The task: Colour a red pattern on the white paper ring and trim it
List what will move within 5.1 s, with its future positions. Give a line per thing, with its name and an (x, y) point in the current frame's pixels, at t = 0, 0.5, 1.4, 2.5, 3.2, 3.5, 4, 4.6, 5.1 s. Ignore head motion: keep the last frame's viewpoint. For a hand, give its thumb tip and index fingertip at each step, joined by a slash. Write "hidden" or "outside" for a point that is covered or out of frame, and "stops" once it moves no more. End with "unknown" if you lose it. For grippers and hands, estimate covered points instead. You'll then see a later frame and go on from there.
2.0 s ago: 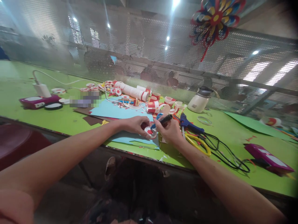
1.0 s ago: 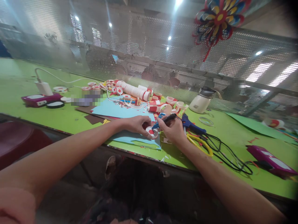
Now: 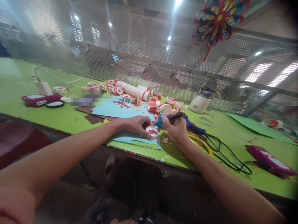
blue and black pen: (169, 118) (165, 121) (168, 119) (162, 121) (168, 118) (166, 120) (184, 108) (171, 114) (178, 110)
right hand: (161, 116)/(163, 122) (158, 119)/(160, 123) (159, 117)/(161, 122) (153, 122)/(159, 126) (159, 117)/(163, 123) (158, 118)/(161, 120) (183, 102)/(180, 107) (164, 113)/(166, 116) (174, 106)/(174, 113)

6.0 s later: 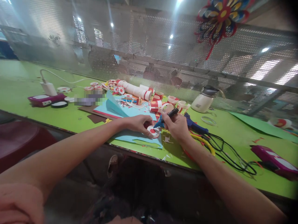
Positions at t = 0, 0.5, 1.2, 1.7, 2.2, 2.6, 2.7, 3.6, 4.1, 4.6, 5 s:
right hand: (162, 113)/(166, 125) (160, 116)/(160, 121) (159, 117)/(159, 121) (157, 117)/(159, 123) (161, 114)/(166, 125) (160, 116)/(162, 123) (159, 116)/(161, 122) (164, 112)/(167, 121) (160, 116)/(162, 124) (158, 116)/(161, 122) (156, 118)/(159, 123)

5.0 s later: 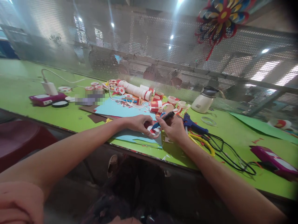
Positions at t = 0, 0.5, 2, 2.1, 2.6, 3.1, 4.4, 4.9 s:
white paper ring with red pattern: (153, 131) (153, 131) (153, 132) (153, 131) (153, 131) (153, 131) (154, 128) (154, 118)
blue and black pen: (163, 119) (164, 120) (165, 119) (165, 119) (165, 120) (165, 120) (176, 113) (174, 113)
left hand: (152, 137)/(151, 128) (152, 137)/(154, 128) (152, 138)/(152, 128) (152, 138)/(151, 128) (151, 137)/(154, 127) (152, 138)/(151, 128) (154, 134)/(154, 126) (154, 125)/(153, 115)
right hand: (156, 118)/(159, 123) (157, 118)/(160, 124) (158, 117)/(162, 124) (157, 118)/(162, 124) (157, 119)/(164, 126) (158, 117)/(163, 123) (170, 108)/(173, 121) (179, 104)/(174, 117)

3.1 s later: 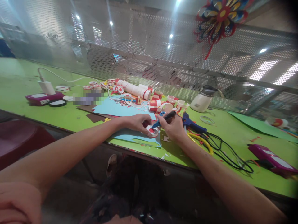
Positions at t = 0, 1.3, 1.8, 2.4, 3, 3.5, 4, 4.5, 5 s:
white paper ring with red pattern: (152, 131) (153, 127) (153, 117) (151, 111) (143, 100) (105, 118) (89, 156) (100, 139) (130, 142)
blue and black pen: (164, 119) (175, 112) stops
scissors with red and yellow handles: (193, 137) (193, 137) (193, 137) (193, 137) (193, 137) (188, 140) (215, 155) outside (198, 214)
left hand: (151, 137)/(150, 127) (152, 133)/(153, 125) (153, 125)/(152, 114) (151, 117)/(153, 108) (146, 103)/(145, 100) (97, 123)/(111, 112) (81, 152)/(97, 154) (93, 133)/(110, 136) (129, 143)/(135, 134)
right hand: (157, 116)/(162, 122) (168, 107)/(172, 120) (178, 103)/(173, 116) (194, 100)/(185, 110) (203, 120)/(204, 126) (197, 152)/(187, 135) (213, 163)/(200, 149) (215, 215)/(203, 205) (185, 213)/(179, 183)

